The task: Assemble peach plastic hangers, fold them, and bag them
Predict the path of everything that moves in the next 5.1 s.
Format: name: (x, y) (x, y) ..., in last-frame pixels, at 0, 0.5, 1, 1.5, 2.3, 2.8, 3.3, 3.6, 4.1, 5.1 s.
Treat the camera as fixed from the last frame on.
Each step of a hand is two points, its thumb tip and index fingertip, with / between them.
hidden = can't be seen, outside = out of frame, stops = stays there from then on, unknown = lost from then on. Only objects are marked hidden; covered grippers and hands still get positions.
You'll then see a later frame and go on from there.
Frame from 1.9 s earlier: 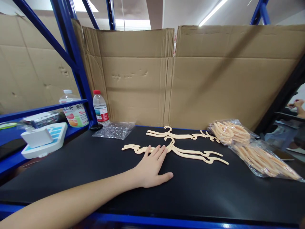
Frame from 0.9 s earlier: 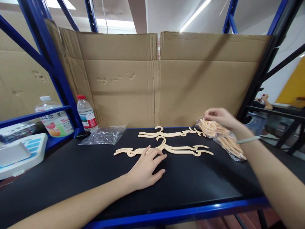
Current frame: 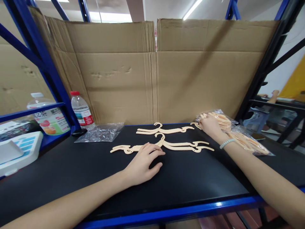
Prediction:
peach plastic folding hanger: (159, 131) (159, 131) (159, 131) (159, 131) (159, 130) (167, 116) (166, 121) (166, 121) (165, 121) (166, 125)
small peach hanger end piece: (196, 125) (155, 143) (154, 144) (143, 141) (139, 139) (128, 127) stops
left hand: (161, 163)/(167, 156) (164, 150)/(165, 146) (159, 146)/(161, 148) (156, 144)/(157, 145) (153, 143)/(153, 143) (139, 130)/(135, 133) (137, 131)/(132, 132) (136, 132)/(132, 133) (137, 135)/(133, 135) (136, 137)/(132, 135)
right hand: (200, 122)/(201, 125) (162, 139)/(163, 139) (159, 143)/(164, 142) (180, 129)/(178, 132) (177, 133)/(175, 134) (184, 125)/(182, 123) (183, 125)/(180, 125) (184, 125)/(180, 124) stops

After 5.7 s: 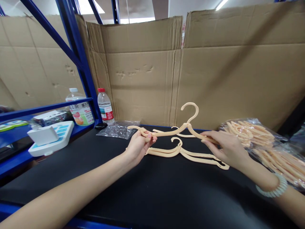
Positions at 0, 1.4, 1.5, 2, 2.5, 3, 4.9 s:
peach plastic folding hanger: (187, 126) (180, 153) (180, 153) (182, 150) stops
small peach hanger end piece: (141, 130) (136, 159) (136, 158) (141, 152) (142, 151) stops
left hand: (152, 137)/(150, 135) (182, 189)/(186, 177) (181, 188)/(185, 174) (180, 186)/(186, 168) (179, 182)/(189, 170) (164, 175)/(171, 178) (164, 172)/(161, 165)
right hand: (205, 140)/(202, 137) (201, 166)/(207, 166) (202, 165)/(206, 163) (204, 160)/(197, 153) (204, 158)/(200, 151) (206, 159)/(211, 161) (221, 136)/(215, 135)

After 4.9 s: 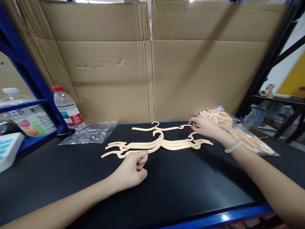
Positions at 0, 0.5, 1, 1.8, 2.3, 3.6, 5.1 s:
peach plastic folding hanger: (156, 128) (156, 128) (156, 128) (157, 129) (161, 123) (167, 124) (159, 116)
small peach hanger end piece: hidden (197, 124) (183, 123) (143, 136) (114, 132) stops
left hand: (140, 172)/(137, 166) (147, 168)/(150, 167) (157, 164)/(158, 155) (151, 150)/(150, 154) (130, 130)/(129, 131) (129, 136)/(123, 137) (129, 134)/(126, 133)
right hand: (194, 126)/(189, 126) (200, 125)/(198, 126) (182, 123)/(182, 123) (175, 132)/(173, 132) (180, 129)/(178, 126) (184, 125)/(181, 126) (182, 126)/(178, 127)

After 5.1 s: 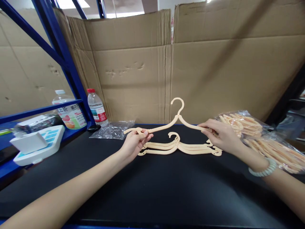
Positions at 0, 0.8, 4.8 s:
peach plastic folding hanger: (177, 146) (177, 146) (176, 134)
peach plastic folding hanger: (178, 117) (180, 150) (176, 137)
peach plastic folding hanger: (177, 141) (177, 141) (175, 130)
peach plastic folding hanger: (177, 144) (177, 144) (176, 132)
small peach hanger end piece: (137, 130) (138, 160) (140, 137)
left hand: (148, 133)/(146, 132) (177, 187)/(181, 181) (166, 144)/(165, 134)
right hand: (203, 129)/(198, 129) (213, 158)/(211, 159) unknown

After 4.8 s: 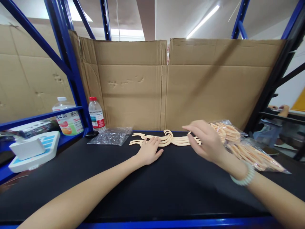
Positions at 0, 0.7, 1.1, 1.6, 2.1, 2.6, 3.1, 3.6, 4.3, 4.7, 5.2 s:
peach plastic folding hanger: (171, 142) (172, 140) (172, 141) (172, 141) (172, 141) (177, 128) (171, 137) (170, 136) (169, 135) (176, 155) (172, 164)
small peach hanger end piece: (138, 142) (143, 141) (142, 140) (142, 140) (142, 140) (143, 137) hidden hidden hidden hidden hidden
left hand: (162, 149)/(161, 140) (165, 153)/(169, 144) (165, 163)/(171, 157) (165, 166)/(172, 159) (165, 162)/(171, 159) (155, 150)/(154, 141) (157, 147)/(154, 137) (159, 145)/(157, 141) (158, 145)/(157, 141) (160, 146)/(156, 139) (166, 149)/(164, 146)

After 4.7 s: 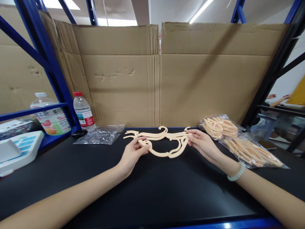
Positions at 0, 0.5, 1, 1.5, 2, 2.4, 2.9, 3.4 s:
peach plastic folding hanger: (170, 155) (164, 165) (164, 163) (163, 161) (167, 160) stops
left hand: (151, 145)/(148, 138) (157, 149)/(156, 146) (160, 154)/(160, 144) (159, 153)/(156, 153) (157, 161)/(163, 153) (158, 164)/(165, 154) stops
right hand: (187, 136)/(187, 134) (178, 155)/(170, 155) (180, 165)/(167, 154) (178, 165)/(168, 153) (176, 163)/(167, 148) (175, 163)/(167, 148) (176, 161)/(168, 157) (176, 161)/(167, 157)

